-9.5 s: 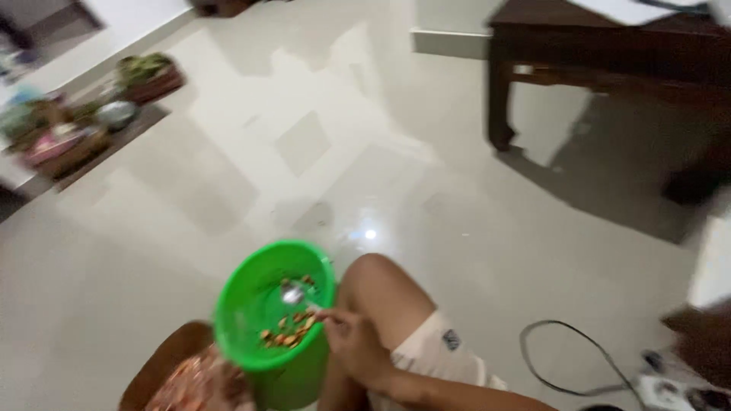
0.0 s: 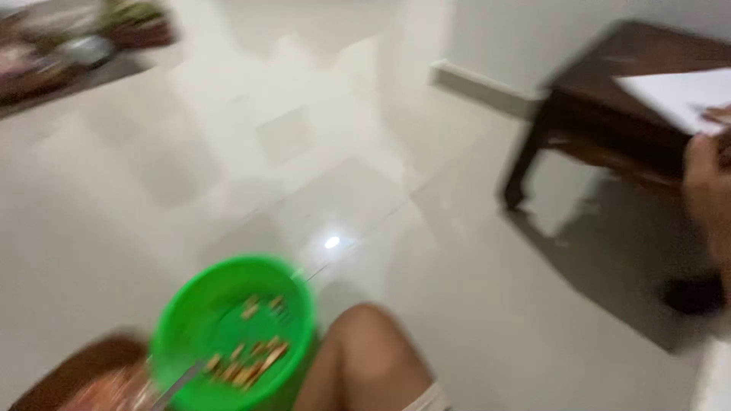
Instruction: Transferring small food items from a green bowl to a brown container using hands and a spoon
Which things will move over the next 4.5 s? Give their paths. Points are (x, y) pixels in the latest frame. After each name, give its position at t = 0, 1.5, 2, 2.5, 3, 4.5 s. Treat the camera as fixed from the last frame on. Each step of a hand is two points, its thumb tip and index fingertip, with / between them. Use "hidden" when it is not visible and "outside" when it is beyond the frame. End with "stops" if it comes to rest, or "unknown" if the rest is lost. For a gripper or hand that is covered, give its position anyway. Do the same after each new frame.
metal spoon: hidden (283, 314) (257, 348) (271, 296) (226, 309) (283, 314)
small clear plastic bag: hidden (145, 390) (148, 402) (177, 393) (176, 391) outside

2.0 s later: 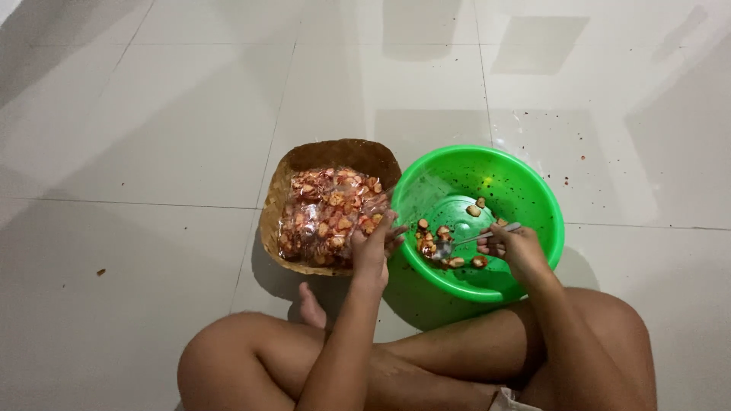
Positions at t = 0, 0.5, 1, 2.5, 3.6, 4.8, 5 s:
metal spoon: (468, 241) (513, 212) (503, 200) (520, 236) (529, 203) (494, 220) (474, 232)
small clear plastic bag: (397, 217) (412, 226) (413, 225) (381, 257) (366, 245) (403, 235) (404, 236)
left hand: (391, 212)/(383, 215) (383, 216)/(395, 223) (385, 214)/(395, 219) (359, 261)/(357, 251) (353, 246)/(359, 235) (368, 237)/(382, 227) (370, 239)/(382, 228)
right hand: (490, 225)/(485, 234) (558, 207)/(541, 209) (543, 195)/(532, 198) (556, 229)/(546, 230) (547, 219)/(545, 213) (520, 235)/(506, 225) (502, 240)/(489, 233)

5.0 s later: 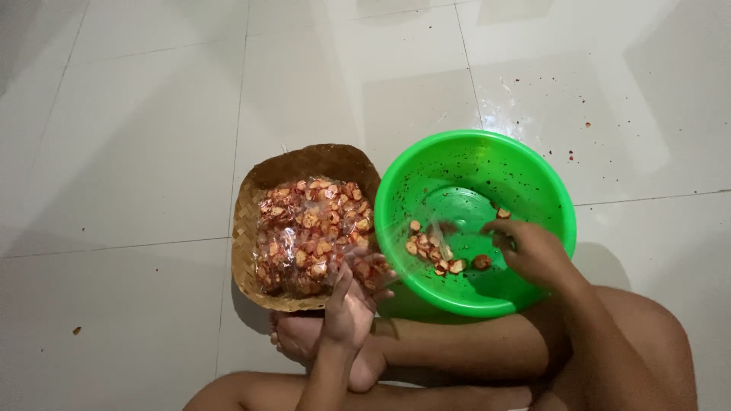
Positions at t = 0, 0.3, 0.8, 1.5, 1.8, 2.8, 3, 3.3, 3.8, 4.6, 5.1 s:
metal spoon: (471, 232) (466, 212) (522, 202) (468, 251) (470, 250) (506, 212) (499, 215) (475, 251) (482, 237) (496, 203) (499, 210)
small clear plastic bag: (388, 258) (384, 260) (380, 257) (394, 256) (393, 251) (395, 256) (398, 254) (382, 247) (378, 243) (395, 240) (384, 247)
left hand: (349, 270)/(363, 250) (344, 266)/(364, 250) (341, 266)/(358, 252) (363, 274)/(367, 247) (363, 273)/(364, 243) (347, 267)/(370, 252) (359, 273)/(370, 249) (346, 268)/(356, 244) (349, 266)/(348, 244) (364, 271)/(364, 240) (333, 263)/(358, 243)
right hand: (503, 239)/(488, 230) (502, 247)/(480, 218) (559, 222)/(537, 204) (494, 248)/(481, 248) (507, 244)/(487, 248) (549, 222)/(531, 211) (527, 226)/(515, 216) (505, 247)/(491, 244) (524, 236)/(502, 233) (542, 218)/(522, 204) (544, 221)/(524, 212)

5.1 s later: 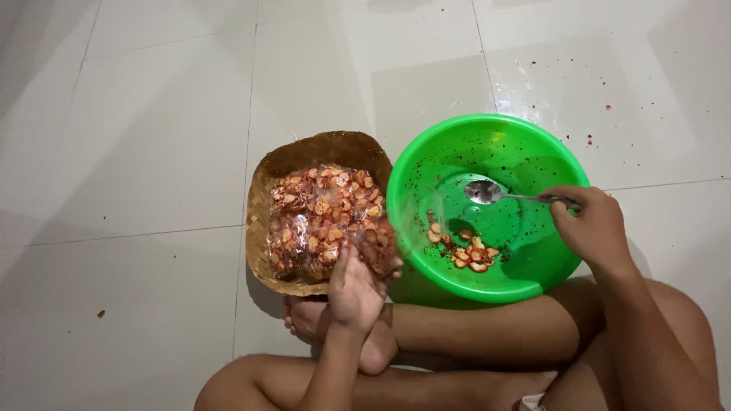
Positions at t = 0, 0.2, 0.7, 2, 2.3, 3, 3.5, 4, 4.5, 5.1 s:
metal spoon: (514, 196) (514, 197) (516, 200) (493, 213) (483, 223) (502, 214) (509, 214) (472, 223) (492, 208) (504, 193)
small clear plastic bag: (395, 233) (405, 232) (411, 233) (410, 234) (420, 244) (408, 241) (403, 241) (414, 236) (409, 233) (403, 226)
left hand: (345, 248)/(370, 229) (356, 247)/(374, 228) (368, 256)/(378, 225) (406, 249)/(367, 220) (432, 260)/(413, 229) (374, 241)/(373, 239) (374, 241)/(372, 241) (392, 247)/(389, 242) (379, 245)/(373, 227) (358, 247)/(354, 223)
right hand: (562, 206)/(540, 198) (561, 207)/(540, 199) (558, 206)/(541, 199) (522, 220)/(514, 212) (509, 224)/(501, 218) (533, 213)/(521, 207) (552, 208)/(537, 210) (514, 224)/(492, 219) (545, 209)/(527, 205) (554, 198)/(535, 187)

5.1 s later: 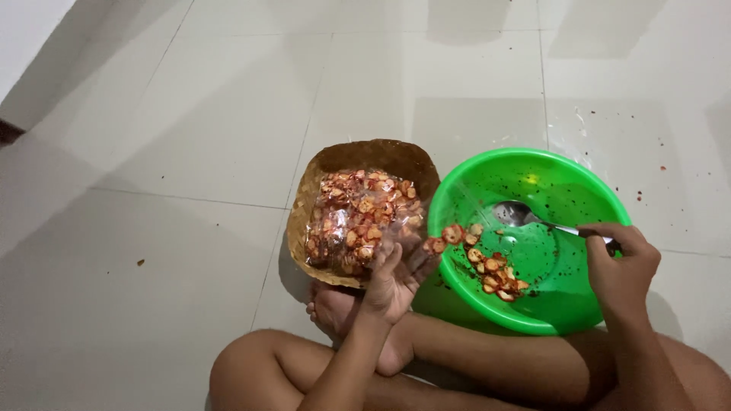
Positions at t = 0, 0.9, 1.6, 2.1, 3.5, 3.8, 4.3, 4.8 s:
metal spoon: (548, 225) (525, 240) (524, 237) (536, 222) (524, 241) (528, 237) (522, 256) (528, 246)
small clear plastic bag: (445, 235) (466, 281) (474, 277) (477, 270) (436, 254) (442, 250) (430, 234) (432, 233)
left hand: (400, 246)/(399, 223) (415, 273)/(443, 258) (432, 274)/(451, 264) (451, 276)/(446, 267) (434, 259)/(428, 254) (427, 258)/(424, 242) (405, 248)/(409, 232) (405, 249)/(404, 231)
right hand: (599, 239)/(582, 225) (566, 246)/(550, 239) (567, 243)/(551, 236) (569, 243)/(557, 227) (567, 248)/(553, 242) (584, 250)/(566, 241) (551, 252)/(546, 250) (566, 249)/(553, 247)

